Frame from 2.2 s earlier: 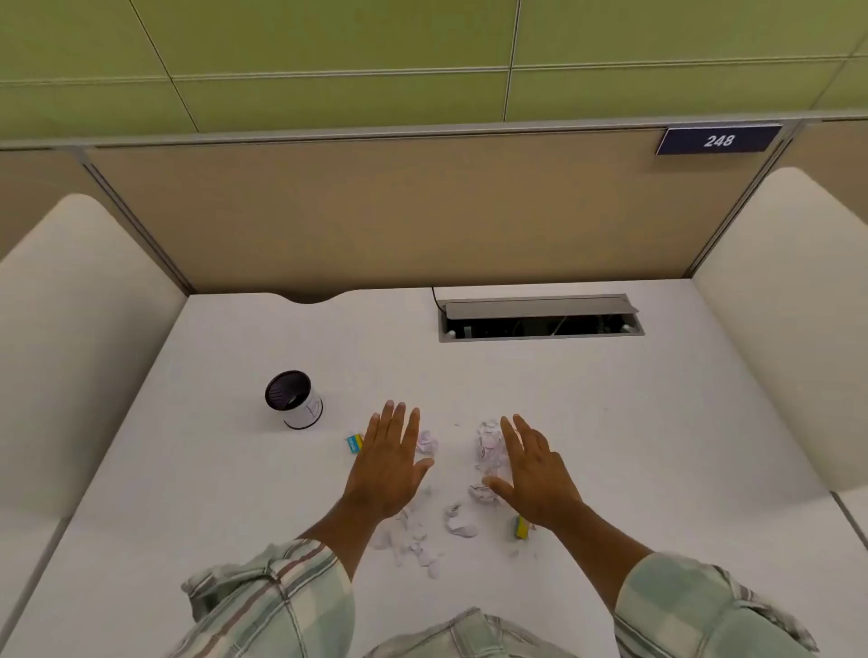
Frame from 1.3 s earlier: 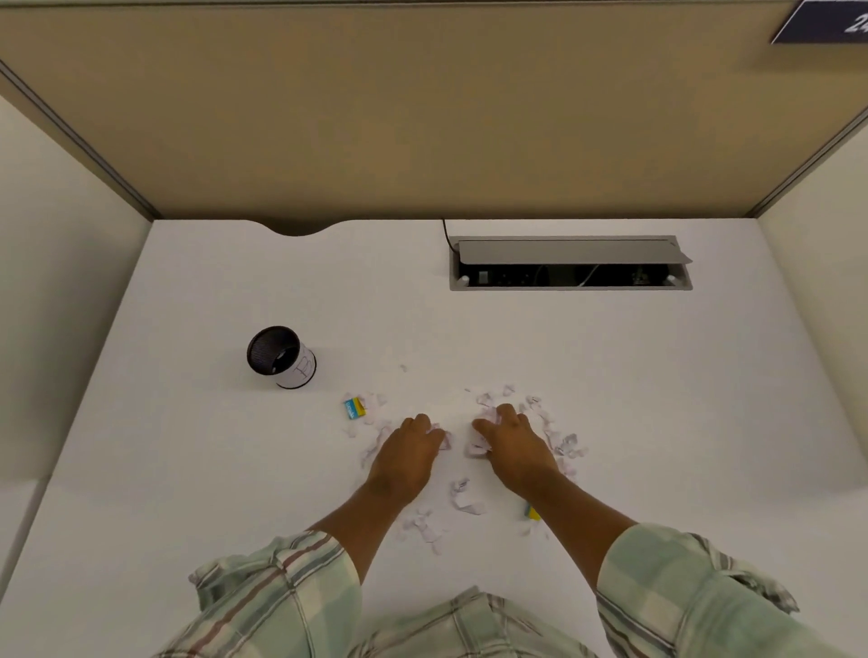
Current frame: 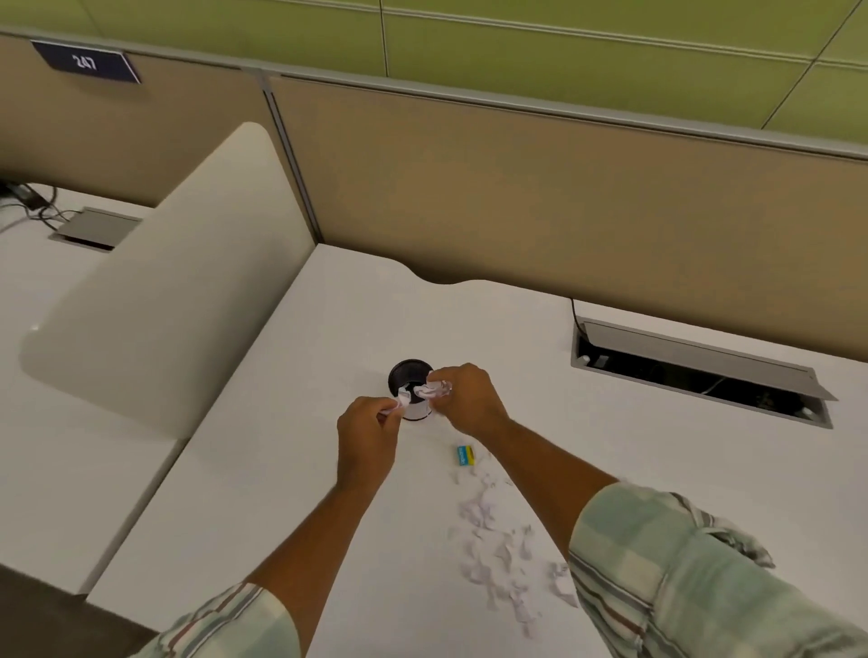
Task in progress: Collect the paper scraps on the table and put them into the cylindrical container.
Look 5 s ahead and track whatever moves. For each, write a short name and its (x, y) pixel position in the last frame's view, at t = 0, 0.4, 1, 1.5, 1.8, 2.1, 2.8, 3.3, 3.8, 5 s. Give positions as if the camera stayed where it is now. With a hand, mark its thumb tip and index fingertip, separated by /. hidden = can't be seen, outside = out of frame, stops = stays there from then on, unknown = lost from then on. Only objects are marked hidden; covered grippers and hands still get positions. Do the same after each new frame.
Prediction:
colored striped wrapper: (465, 454) (465, 454) (465, 454) (465, 454) (465, 454) (465, 454) (465, 454) (468, 457) (470, 505) hidden
small crumpled paper ball: (400, 402) (374, 385) (388, 385) (406, 381) (413, 386) (420, 384) (416, 385) (409, 390) stops
crumpled white paper wad: (433, 391) (399, 383) (407, 391) (413, 390) hidden hidden hidden hidden hidden hidden
bunch of torn paper scraps: (499, 554) (499, 554) (499, 554) (499, 554) (499, 554) (499, 554) (499, 554) (493, 560) (490, 569) (496, 586)
left hand: (398, 409)/(396, 407) (373, 386)/(372, 391) (385, 391)/(382, 386) (398, 384)/(395, 376) (407, 387)/(403, 377) (407, 406)/(417, 394) (421, 413)/(414, 403) (472, 487)/(468, 436) (488, 552)/(478, 496) (499, 610)/(499, 550)
right hand: (438, 405)/(434, 394) (414, 387)/(407, 378) (427, 389)/(416, 382) (434, 373)/(430, 367) (466, 395)/(459, 385) (493, 423)/(487, 415) (526, 464)/(520, 454) (479, 493)/(489, 445) (499, 549)/(494, 501) (504, 629)/(506, 544)

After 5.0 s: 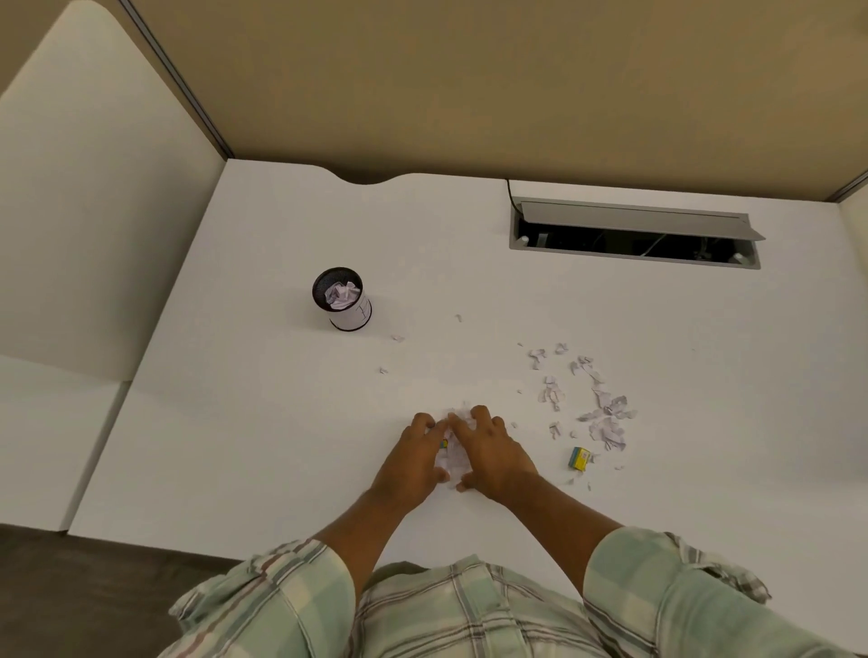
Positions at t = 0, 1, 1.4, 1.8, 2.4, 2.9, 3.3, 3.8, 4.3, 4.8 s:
colored striped wrapper: hidden (430, 425) (369, 338) (330, 289) hidden hidden hidden hidden hidden (328, 303)
bunch of torn paper scraps: (453, 457) (454, 425) (393, 330) (337, 271) (315, 287) (340, 283) (357, 296) (340, 289) stops
left hand: (450, 473)/(447, 425) (431, 440)/(422, 414) (373, 356)/(362, 333) (329, 294)/(323, 292) (323, 306)/(306, 282) (331, 304)/(335, 300) (344, 301)/(343, 295) (330, 295)/(324, 289) (308, 282)/(327, 282) (385, 320)/(391, 315)
right hand: (458, 488)/(454, 419) (457, 432)/(464, 428) (393, 339)/(400, 338) (342, 276)/(343, 276) (325, 286)/(328, 286) (374, 283)/(358, 279) (422, 312)/(407, 309) (460, 358)/(442, 353) (495, 376)/(486, 371) (628, 387)/(621, 375)

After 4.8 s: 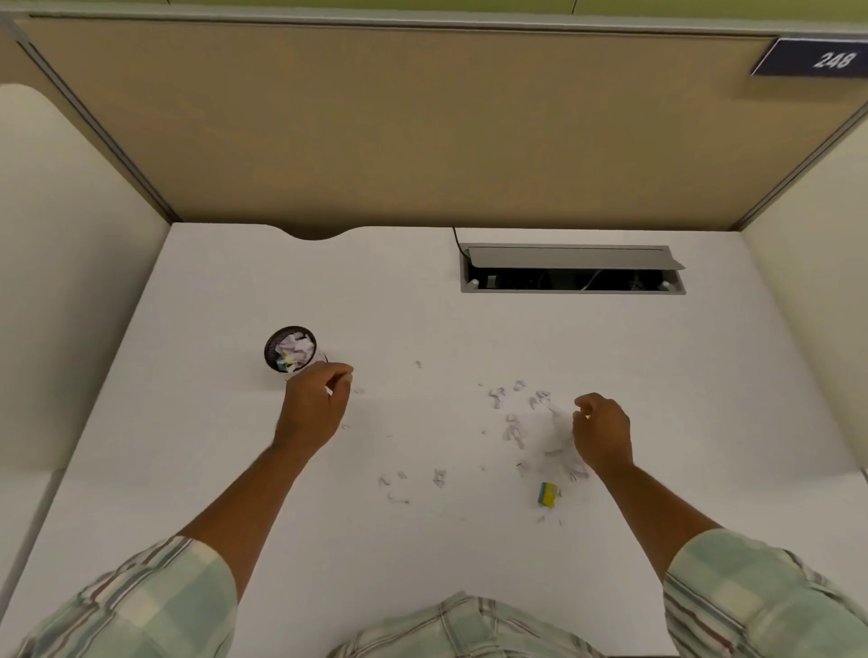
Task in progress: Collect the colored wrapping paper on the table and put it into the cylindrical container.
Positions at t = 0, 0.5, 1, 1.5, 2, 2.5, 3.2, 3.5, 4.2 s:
colored striped wrapper: (548, 494) (548, 494) (545, 503) (518, 505) (500, 492) (500, 482) (379, 395) (311, 344) (282, 343)
left hand: (344, 377)/(350, 372) (396, 452)/(372, 422) (430, 491)/(416, 456) (458, 497)/(421, 466) (442, 475)/(442, 474) (432, 494)/(441, 498) (329, 414)/(335, 414) (264, 372)/(269, 370) (271, 355)/(270, 352)
right hand: (585, 419)/(577, 406) (568, 451)/(569, 433) (532, 522)/(543, 468) (514, 521)/(519, 478) (510, 499)/(506, 490) (507, 498)/(508, 492) (375, 416)/(384, 407) (309, 362)/(318, 353) (311, 338)/(294, 335)

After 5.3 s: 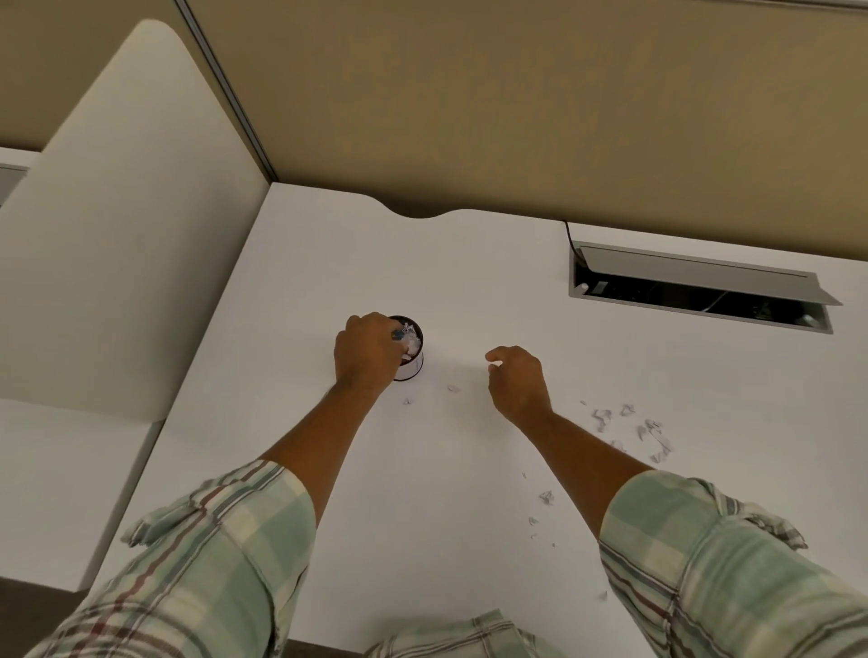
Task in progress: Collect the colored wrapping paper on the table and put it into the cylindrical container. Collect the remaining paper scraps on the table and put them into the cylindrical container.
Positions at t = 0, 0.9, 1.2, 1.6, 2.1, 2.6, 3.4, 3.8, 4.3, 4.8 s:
pile of small paper shreds: (629, 429) (629, 429) (629, 429) (629, 429) (624, 455) (617, 464) (587, 511) stops
left hand: (394, 343)/(396, 335) (450, 448)/(436, 406) (503, 478)/(488, 431) (572, 526)/(562, 477) (635, 449)/(620, 401) (625, 485)/(622, 431) (527, 519)/(511, 486) (550, 534)/(541, 510) (572, 548)/(566, 542) (629, 613)/(618, 595)
right hand: (500, 366)/(491, 358) (476, 432)/(458, 391) (530, 466)/(509, 421) (598, 516)/(577, 469) (654, 451)/(656, 406) (636, 478)/(633, 431) (722, 501)/(714, 481) (695, 528)/(670, 510) (705, 543)/(690, 526) (674, 572)/(655, 566)

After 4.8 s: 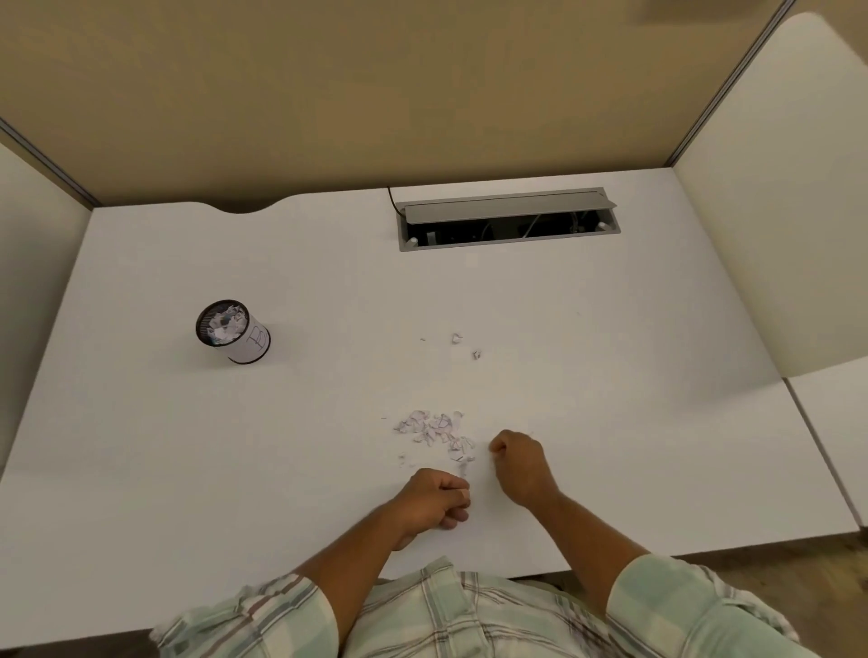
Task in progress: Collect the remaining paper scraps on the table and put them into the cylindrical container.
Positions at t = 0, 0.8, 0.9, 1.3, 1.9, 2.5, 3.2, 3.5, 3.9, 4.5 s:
pile of small paper shreds: (435, 431) (435, 431) (435, 431) (435, 431) (430, 437) (424, 440) (420, 441) (417, 434) (366, 406) (206, 312)
left hand: (466, 496)/(465, 488) (407, 398)/(410, 401) (414, 376)/(413, 367) (437, 366)/(430, 334) (418, 441)/(418, 407) (416, 470)/(392, 421) (420, 433)/(417, 442) (412, 434)/(411, 450) (361, 411)/(357, 429) (197, 311)/(200, 328)
right hand: (505, 454)/(493, 456) (480, 374)/(479, 359) (469, 363)/(469, 337) (451, 368)/(453, 333) (447, 444)/(438, 405) (435, 474)/(446, 408) (427, 431)/(427, 437) (425, 438)/(424, 441) (376, 413)/(375, 416) (210, 311)/(214, 316)

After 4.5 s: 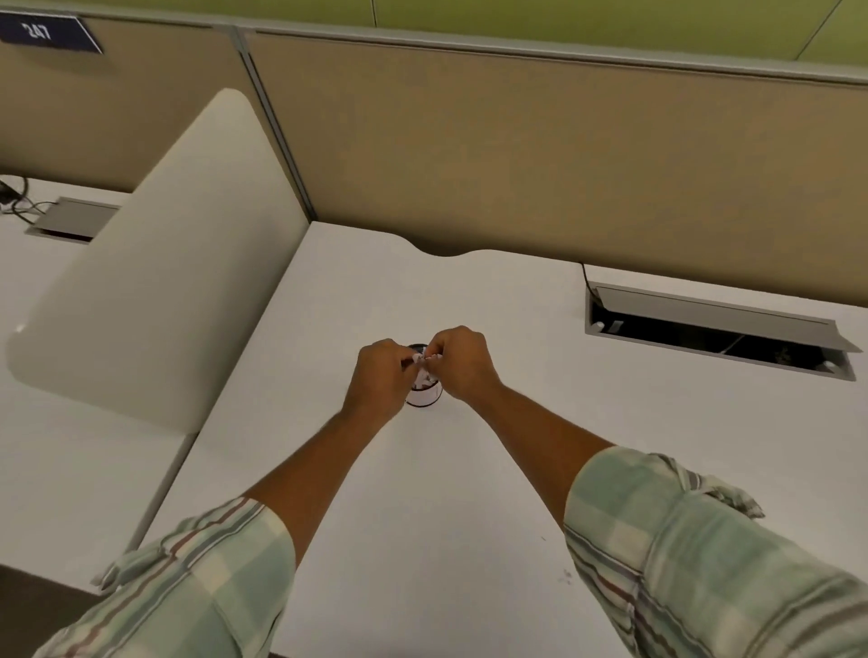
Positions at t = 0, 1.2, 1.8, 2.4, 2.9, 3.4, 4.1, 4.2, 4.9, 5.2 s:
left hand: (417, 358)/(413, 375) (426, 381)/(422, 363) (435, 394)/(428, 367) (444, 383)/(436, 385) (506, 398)/(479, 361) (550, 503)/(523, 453) (538, 557)/(522, 527) (539, 565)/(523, 536) (580, 592)/(554, 547) (593, 604)/(549, 530)
right hand: (429, 361)/(429, 367) (459, 378)/(456, 378) (487, 414)/(485, 415) (541, 456)/(540, 459) (626, 516)/(627, 522) (665, 543)/(662, 545) (771, 612)/(748, 602) (770, 619)/(748, 611) (655, 592)/(640, 583) (696, 584)/(685, 573)

